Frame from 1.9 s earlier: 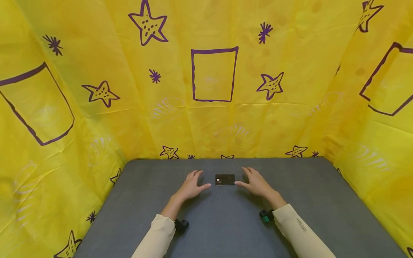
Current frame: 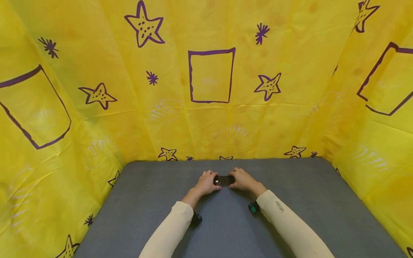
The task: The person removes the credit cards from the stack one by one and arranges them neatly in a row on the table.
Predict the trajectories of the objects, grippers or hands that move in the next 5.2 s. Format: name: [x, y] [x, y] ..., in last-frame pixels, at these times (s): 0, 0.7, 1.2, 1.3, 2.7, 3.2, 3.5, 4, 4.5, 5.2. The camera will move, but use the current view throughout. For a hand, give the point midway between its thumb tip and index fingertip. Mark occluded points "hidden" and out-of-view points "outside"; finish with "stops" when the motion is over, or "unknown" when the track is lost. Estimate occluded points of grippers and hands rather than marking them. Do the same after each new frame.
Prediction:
black credit card: [224, 181] [224, 180] [224, 180] [224, 180] [221, 180] [218, 182] [215, 185] [209, 188] [195, 194] [176, 202]
left hand: [218, 182] [219, 183] [218, 183] [218, 183] [214, 183] [211, 185] [207, 187] [199, 191] [185, 198] [165, 205]
right hand: [226, 183] [226, 184] [226, 183] [226, 183] [224, 183] [222, 185] [219, 187] [212, 191] [199, 197] [179, 205]

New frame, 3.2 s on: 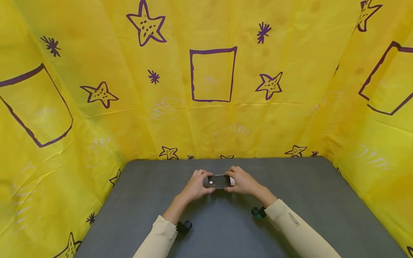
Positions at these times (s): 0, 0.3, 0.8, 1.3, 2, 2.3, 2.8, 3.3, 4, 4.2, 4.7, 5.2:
black credit card: [219, 181] [217, 184] [210, 187] [196, 193] [177, 200] [170, 203] [163, 207] [161, 212] stops
left hand: [212, 184] [208, 186] [200, 190] [186, 196] [167, 203] [160, 208] [153, 213] [151, 217] stops
right hand: [223, 184] [220, 186] [213, 190] [200, 196] [180, 204] [173, 207] [165, 212] [163, 216] stops

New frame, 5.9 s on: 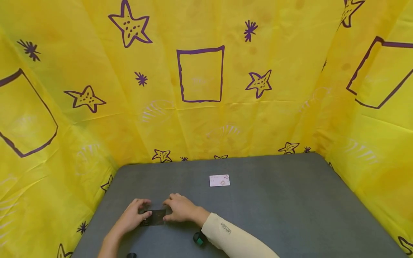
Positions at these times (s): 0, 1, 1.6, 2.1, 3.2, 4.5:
left hand: [148, 210] [169, 195] [181, 187] [191, 183] [211, 182] [211, 183]
right hand: [160, 215] [182, 199] [197, 188] [210, 181] [222, 182] [222, 183]

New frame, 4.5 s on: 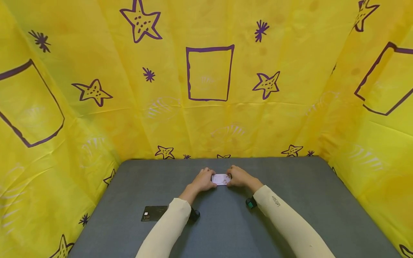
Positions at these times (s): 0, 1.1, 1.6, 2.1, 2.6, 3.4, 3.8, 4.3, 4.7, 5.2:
pale pink patterned credit card: [221, 179] [221, 178] [221, 175] [220, 174] [219, 175] [216, 178] [215, 181] [212, 185] [206, 191] [199, 195]
left hand: [214, 181] [214, 180] [214, 177] [212, 176] [210, 176] [207, 180] [206, 182] [202, 188] [196, 193] [188, 199]
right hand: [225, 183] [224, 181] [224, 178] [223, 176] [222, 176] [220, 180] [219, 182] [215, 187] [209, 193] [200, 198]

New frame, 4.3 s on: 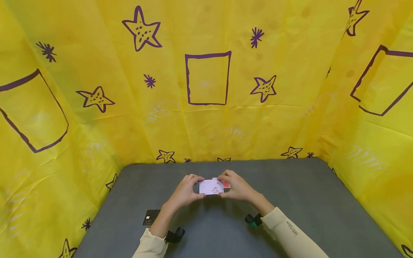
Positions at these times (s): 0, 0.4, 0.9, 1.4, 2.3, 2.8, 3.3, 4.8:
pale pink patterned credit card: [212, 186] [205, 192] [200, 196] [192, 202] [183, 208] [181, 208] [181, 211] [180, 214]
left hand: [203, 190] [197, 195] [189, 201] [181, 208] [173, 214] [171, 214] [171, 217] [167, 220]
right hand: [216, 189] [210, 195] [201, 201] [194, 206] [186, 213] [184, 213] [184, 217] [183, 220]

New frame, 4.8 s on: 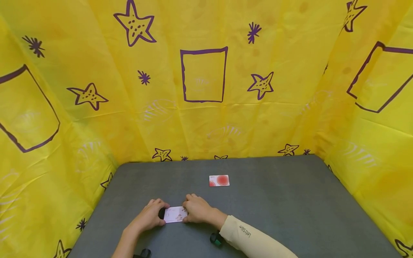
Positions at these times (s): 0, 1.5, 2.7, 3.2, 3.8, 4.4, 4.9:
left hand: [163, 219] [168, 204] [195, 191] [202, 183] [210, 182] stops
right hand: [180, 219] [186, 207] [213, 183] [218, 180] [220, 183] stops

